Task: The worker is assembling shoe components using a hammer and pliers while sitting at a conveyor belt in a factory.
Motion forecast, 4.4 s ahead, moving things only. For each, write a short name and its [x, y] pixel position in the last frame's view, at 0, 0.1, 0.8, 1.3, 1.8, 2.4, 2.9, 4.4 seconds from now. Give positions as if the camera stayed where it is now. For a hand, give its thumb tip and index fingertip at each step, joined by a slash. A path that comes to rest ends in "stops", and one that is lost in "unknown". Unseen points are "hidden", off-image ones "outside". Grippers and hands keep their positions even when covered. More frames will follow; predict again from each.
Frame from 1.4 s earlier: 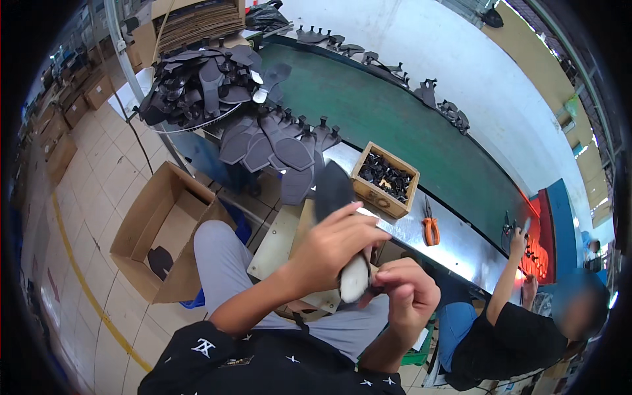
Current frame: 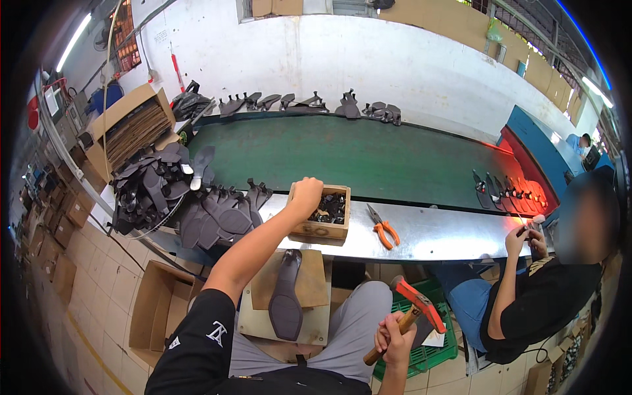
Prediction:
red hammer with wooden handle: [407, 318] [406, 316] [342, 307] [333, 283] [300, 254] [293, 264] [294, 265] [305, 277]
small black heel tip: hidden hidden [318, 305] [316, 288] [289, 269] [284, 269] [286, 270] [291, 271]
left hand: [313, 192]/[312, 191] [317, 194]/[315, 192] [300, 309]/[307, 298] [302, 286]/[313, 283] [297, 274]/[292, 263] [293, 275]/[292, 262] [294, 275]/[293, 261] [295, 287]/[276, 248]
right hand: [390, 316]/[386, 326] [387, 313]/[383, 322] [320, 315]/[322, 300] [315, 293]/[320, 284] [297, 265]/[295, 256] [298, 273]/[295, 262] [298, 269]/[295, 261] [317, 293]/[318, 275]

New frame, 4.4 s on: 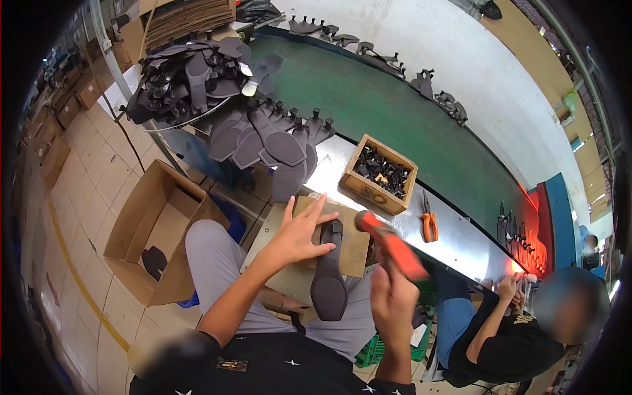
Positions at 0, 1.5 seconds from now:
dark high-heel shoe sole: [329, 272] outside
red hammer with wooden handle: [389, 257] [322, 261]
small black heel tip: [336, 228] [346, 385]
left hand: [333, 246]/[329, 196] outside
right hand: [378, 272]/[384, 251] outside/[347, 373]

